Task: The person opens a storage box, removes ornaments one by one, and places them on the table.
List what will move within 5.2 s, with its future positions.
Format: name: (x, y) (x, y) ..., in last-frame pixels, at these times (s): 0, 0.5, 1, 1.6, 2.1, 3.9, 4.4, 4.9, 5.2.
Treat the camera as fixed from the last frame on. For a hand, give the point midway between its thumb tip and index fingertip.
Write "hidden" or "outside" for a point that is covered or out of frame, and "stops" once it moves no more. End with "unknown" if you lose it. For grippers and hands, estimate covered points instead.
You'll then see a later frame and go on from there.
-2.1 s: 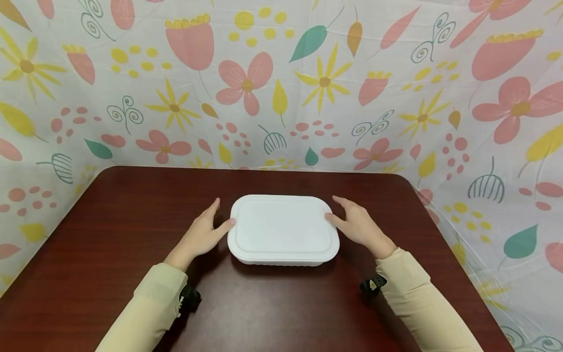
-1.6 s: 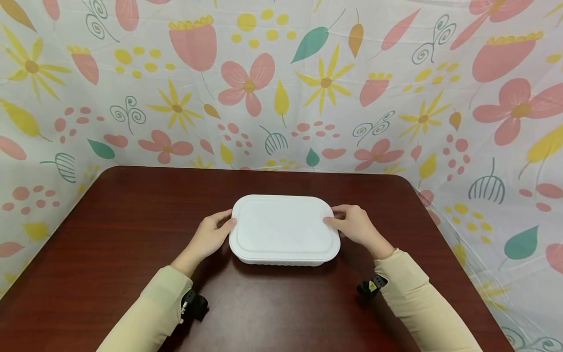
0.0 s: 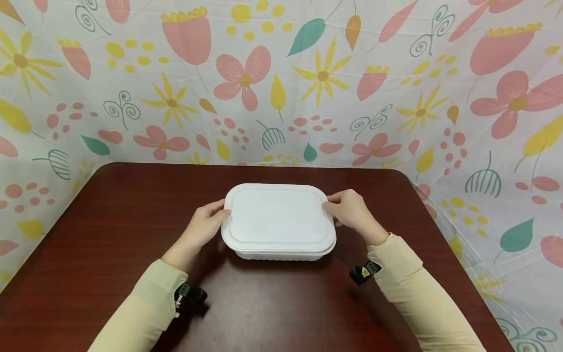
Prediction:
white plastic box lid: (278, 217) (270, 214) (261, 211) (249, 209) (234, 209) (182, 209) (168, 211) (157, 216) (155, 219)
left hand: (236, 204) (227, 203) (217, 203) (202, 204) (189, 204) unknown
right hand: (334, 202) (329, 199) (322, 195) (310, 192) (296, 190) (242, 192) (227, 195) (208, 206) (200, 212)

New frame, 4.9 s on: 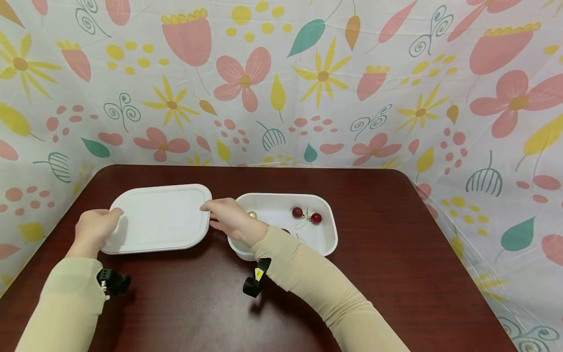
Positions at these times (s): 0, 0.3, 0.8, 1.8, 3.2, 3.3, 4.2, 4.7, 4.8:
white plastic box lid: (158, 218) (156, 221) (156, 227) (158, 230) stops
left hand: (121, 214) (123, 217) (124, 219) (133, 223) (193, 204) (198, 205) (234, 214) (242, 216) (242, 216)
right hand: (209, 207) (201, 214) (196, 221) (198, 221) (225, 215) (229, 216) (258, 220) (275, 221) (278, 221)

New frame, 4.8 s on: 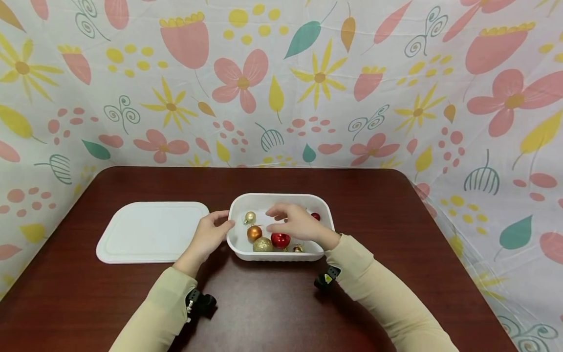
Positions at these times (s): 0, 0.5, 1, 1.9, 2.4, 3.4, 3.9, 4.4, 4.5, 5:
large shiny red ball ornament: (280, 239) (280, 239) (273, 236) (272, 235) (276, 231) (291, 217) (295, 213) (306, 204) (307, 203) (320, 197)
left hand: (241, 216) (235, 217) (233, 218) stops
right hand: (276, 221) (280, 230) (279, 232) (277, 235) (282, 231) (296, 217) (301, 213) (313, 203) (314, 201) (328, 194)

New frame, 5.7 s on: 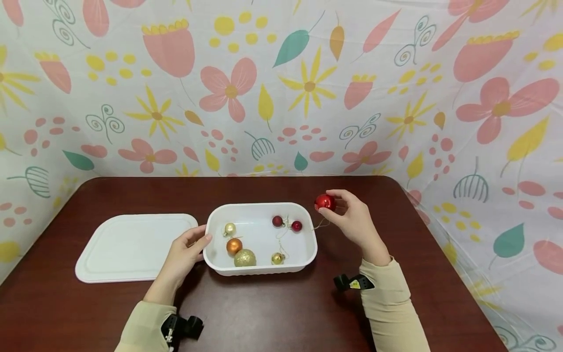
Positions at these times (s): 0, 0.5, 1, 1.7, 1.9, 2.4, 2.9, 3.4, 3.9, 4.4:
large shiny red ball ornament: (324, 204) (325, 205) (331, 210) (328, 221) (328, 220) (334, 224) stops
right hand: (333, 201) (335, 202) (340, 208) (337, 218) (337, 217) (340, 219) (338, 214) (328, 208) (308, 217) (288, 227)

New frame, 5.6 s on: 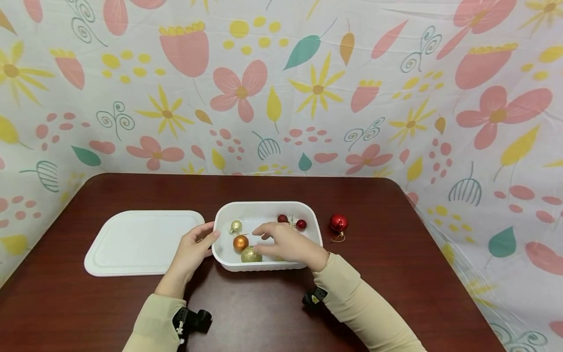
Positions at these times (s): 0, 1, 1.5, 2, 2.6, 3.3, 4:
large gold glitter ball ornament: (251, 254) (251, 253) (255, 252) (260, 249) (268, 243) (279, 238) (291, 233)
right hand: (262, 242) (257, 252) (259, 250) (266, 246) (274, 240) (286, 235) (298, 229)

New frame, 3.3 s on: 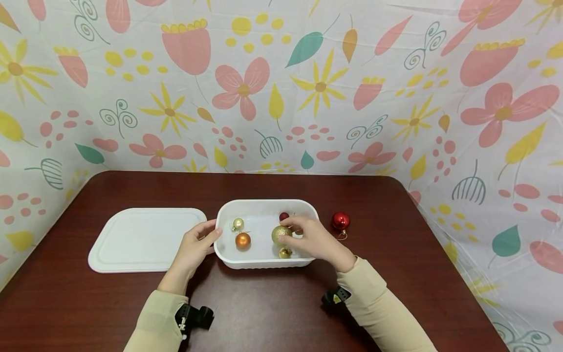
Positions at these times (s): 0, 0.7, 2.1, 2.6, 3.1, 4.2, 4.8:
large gold glitter ball ornament: (281, 236) (293, 231) (323, 216) (335, 214) (348, 216) (367, 220) (362, 221)
right hand: (288, 234) (300, 227) (335, 213) (347, 210) (361, 212) (379, 215) (373, 214)

